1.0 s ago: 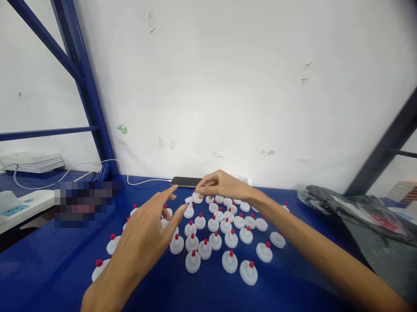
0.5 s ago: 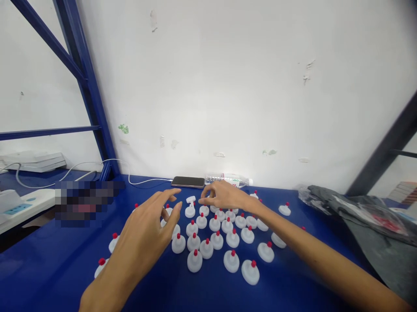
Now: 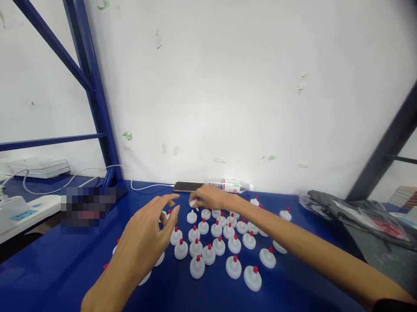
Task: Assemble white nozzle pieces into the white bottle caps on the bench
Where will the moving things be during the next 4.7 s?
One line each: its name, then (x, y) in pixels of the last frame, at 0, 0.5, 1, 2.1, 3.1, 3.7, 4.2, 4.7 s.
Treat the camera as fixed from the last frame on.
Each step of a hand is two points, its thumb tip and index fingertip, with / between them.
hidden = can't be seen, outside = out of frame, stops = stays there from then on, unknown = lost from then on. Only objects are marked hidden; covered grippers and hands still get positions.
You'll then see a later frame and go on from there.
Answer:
white nozzle cap: (194, 204) (177, 207) (187, 206) (182, 204) (177, 205) (180, 205) (181, 203) (198, 202)
left hand: (178, 207)/(179, 198) (184, 207)/(185, 192) (187, 209)/(188, 197) (187, 209)/(188, 196) (181, 210)/(181, 194) (185, 207)/(183, 191) (186, 207)/(185, 190) (179, 201)/(178, 184)
right hand: (193, 208)/(190, 207) (175, 203)/(174, 210) (185, 201)/(185, 207) (187, 196)/(184, 201) (194, 201)/(194, 200) (190, 195)/(190, 196) (190, 197)/(185, 198) (193, 198)/(195, 201)

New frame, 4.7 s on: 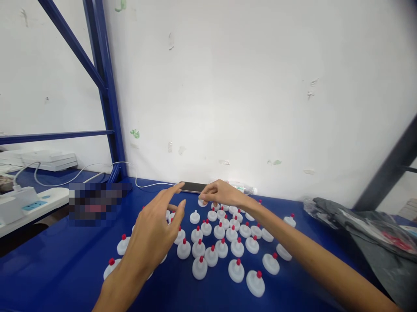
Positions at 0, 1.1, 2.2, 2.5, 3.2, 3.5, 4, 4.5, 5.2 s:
white nozzle cap: (195, 218) (193, 218) (175, 206) (177, 210) (186, 209) (189, 208) (196, 213) (190, 218) (191, 219)
left hand: (185, 201)/(184, 184) (184, 209)/(186, 199) (184, 206)/(183, 194) (183, 213)/(184, 195) (188, 211)/(191, 199) (196, 211)/(191, 189) (173, 198)/(171, 190) (161, 195)/(162, 190) (161, 196)/(163, 192)
right hand: (198, 198)/(200, 202) (195, 213)/(195, 211) (207, 217)/(207, 223) (201, 203)/(196, 201) (195, 212)/(196, 204) (195, 203)/(187, 205) (192, 202)/(193, 213) (187, 211)/(190, 217) (281, 177)/(277, 188)

